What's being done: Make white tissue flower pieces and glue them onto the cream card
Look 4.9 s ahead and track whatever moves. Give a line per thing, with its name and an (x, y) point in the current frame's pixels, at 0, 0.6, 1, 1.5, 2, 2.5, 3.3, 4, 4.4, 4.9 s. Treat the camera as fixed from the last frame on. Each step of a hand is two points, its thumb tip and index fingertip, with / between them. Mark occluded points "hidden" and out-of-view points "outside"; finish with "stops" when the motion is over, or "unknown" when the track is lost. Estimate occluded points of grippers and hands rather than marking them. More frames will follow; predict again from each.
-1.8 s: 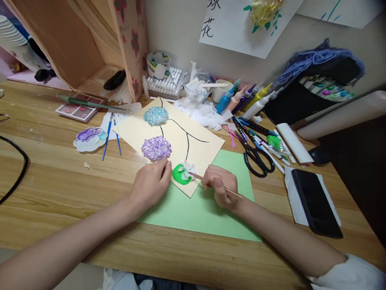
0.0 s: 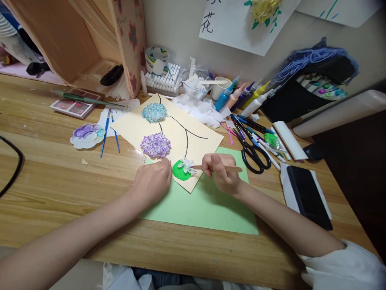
pointed wooden craft stick: (217, 168) (221, 121) (214, 116) (230, 118) (215, 130) (211, 138) (222, 169) (205, 163) (202, 161) (203, 157)
small white tissue piece: hidden hidden hidden (213, 119) (205, 131) (195, 143) (185, 167) (183, 165) stops
left hand: (170, 165)/(164, 172) (168, 164)/(165, 172) (168, 164)/(165, 172) (168, 164)/(165, 172) (168, 164)/(165, 172) (170, 163)/(167, 172) (178, 169)/(175, 173) (177, 165)/(174, 170) stops
right hand: (213, 156)/(211, 180) (214, 125)/(214, 123) (208, 119)/(208, 118) (218, 117)/(222, 118) (207, 135)/(209, 130) (201, 140)/(202, 138) (217, 164)/(208, 179) (192, 159)/(198, 173) (191, 153)/(200, 172) (190, 151)/(200, 171)

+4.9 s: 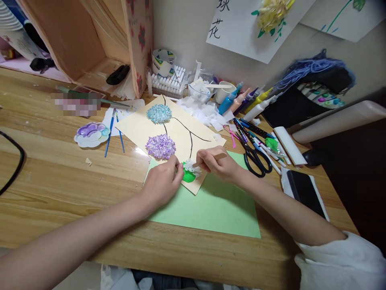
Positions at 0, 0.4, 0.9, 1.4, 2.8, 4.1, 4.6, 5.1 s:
pointed wooden craft stick: (210, 160) (239, 136) (230, 136) (201, 150) (205, 152) (229, 118) (228, 116) (228, 123)
small white tissue piece: (219, 139) (219, 139) (215, 138) (186, 158) (187, 161) hidden hidden hidden
left hand: (181, 165)/(178, 172) (180, 165)/(177, 173) (182, 163)/(180, 173) (182, 160)/(181, 163) (183, 162)/(181, 166) (179, 160)/(178, 165) (179, 161)/(178, 167) (180, 160)/(178, 163)
right hand: (198, 154)/(207, 173) (226, 132)/(230, 133) (216, 139)/(224, 137) (190, 158)/(195, 154) (190, 145)/(199, 165) (222, 117)/(220, 117) (221, 119)/(222, 119) (218, 125)/(221, 124)

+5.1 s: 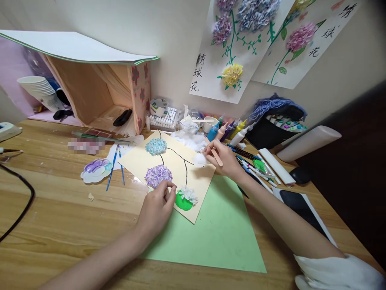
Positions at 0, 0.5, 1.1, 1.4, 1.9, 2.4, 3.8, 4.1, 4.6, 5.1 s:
pointed wooden craft stick: (214, 152) (219, 153) (220, 162) (214, 170) (199, 175) (201, 182) (199, 188) (211, 179) (205, 172) (200, 171)
small white tissue piece: (200, 160) (206, 166) (199, 168) (194, 173) (185, 193) (183, 190) (184, 194) (185, 192) hidden hidden
left hand: (175, 189)/(175, 192) (176, 189)/(176, 194) (177, 189)/(177, 195) (180, 189)/(179, 187) (181, 195)/(179, 202) (180, 191)/(177, 198) (174, 203)/(175, 209) (174, 203)/(174, 209) (175, 198)/(175, 201) (175, 194)/(176, 193)
right hand: (206, 155)/(208, 153) (210, 158)/(213, 158) (212, 162)/(214, 163) (200, 174)/(207, 173) (195, 172)/(189, 178) (190, 174)/(193, 195) (186, 180)/(198, 198) (201, 168)/(203, 189) (201, 171)/(200, 172) (198, 172)/(197, 172)

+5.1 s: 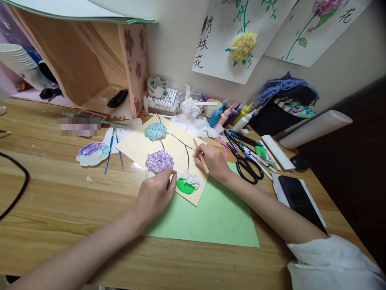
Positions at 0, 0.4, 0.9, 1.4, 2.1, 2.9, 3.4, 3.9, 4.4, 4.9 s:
pointed wooden craft stick: (201, 156) (206, 172) (224, 191) (218, 180) (204, 171) (203, 171) (228, 164) (227, 179) (229, 192) (227, 208)
small white tissue piece: (197, 160) (189, 181) (190, 185) (189, 178) (185, 176) (185, 175) hidden hidden hidden hidden
small white tissue piece: hidden hidden (214, 161) hidden hidden hidden (219, 165) (210, 176) (199, 190) (200, 190)
left hand: (175, 177)/(176, 177) (186, 181)/(186, 180) (185, 188)/(185, 191) (182, 178)/(181, 181) (179, 177)/(177, 183) (179, 178)/(176, 183) (178, 177)/(176, 184) (187, 188)/(186, 186) (194, 195)/(191, 198) (194, 192)/(190, 195)
right hand: (198, 157)/(197, 157) (193, 178)/(197, 172) (217, 182)/(206, 192) (211, 172)/(209, 191) (193, 160)/(202, 182) (193, 159)/(202, 181) (219, 167)/(222, 163) (212, 181)/(221, 178) (225, 189)/(218, 196) (225, 203)/(219, 214)

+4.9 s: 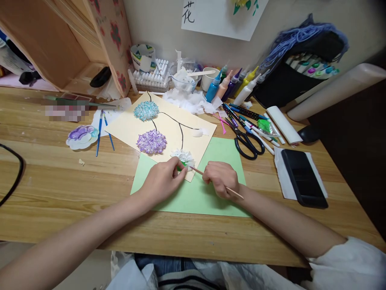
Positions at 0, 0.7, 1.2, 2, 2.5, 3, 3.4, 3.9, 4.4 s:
pointed wooden craft stick: (217, 182) (215, 168) (214, 158) (230, 150) (216, 133) (216, 141) (208, 163) (206, 165) (214, 181)
small white tissue piece: (199, 132) (199, 132) (199, 132) (199, 132) (199, 132) (197, 147) (188, 163) (187, 168) (185, 163)
left hand: (186, 169)/(182, 172) (185, 168)/(180, 173) (184, 168)/(180, 173) (187, 173)/(187, 186) unknown
right hand: (214, 177)/(209, 188) (210, 155)/(208, 175) (211, 142)/(206, 166) (232, 131)/(223, 155) (203, 132)/(209, 132) (202, 141)/(210, 141) (195, 168)/(202, 167) (195, 170)/(200, 169) (214, 176)/(206, 188)

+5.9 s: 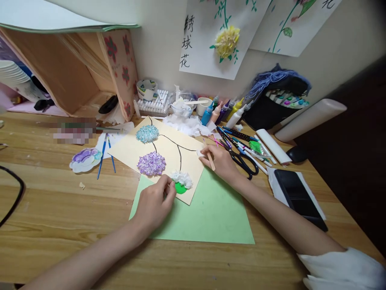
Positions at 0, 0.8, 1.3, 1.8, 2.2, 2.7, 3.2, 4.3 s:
pointed wooden craft stick: (209, 157) (207, 181) (207, 181) (209, 187) (211, 181) (209, 180) (208, 187) (224, 163)
small white tissue piece: (200, 153) (185, 185) (186, 184) (188, 186) (188, 183) (188, 183) (186, 188) (206, 161)
left hand: (173, 184)/(172, 191) (183, 186)/(181, 191) (182, 183)/(178, 189) (181, 189)/(181, 187) (180, 188)/(179, 186) (182, 187)/(178, 185) (184, 191)/(183, 202) (203, 161)/(199, 176)
right hand: (202, 157)/(203, 155) (194, 188)/(196, 184) (194, 187)/(198, 183) (199, 191)/(200, 192) (198, 184)/(203, 182) (196, 185)/(202, 183) (194, 191)/(201, 191) (206, 166)/(216, 160)

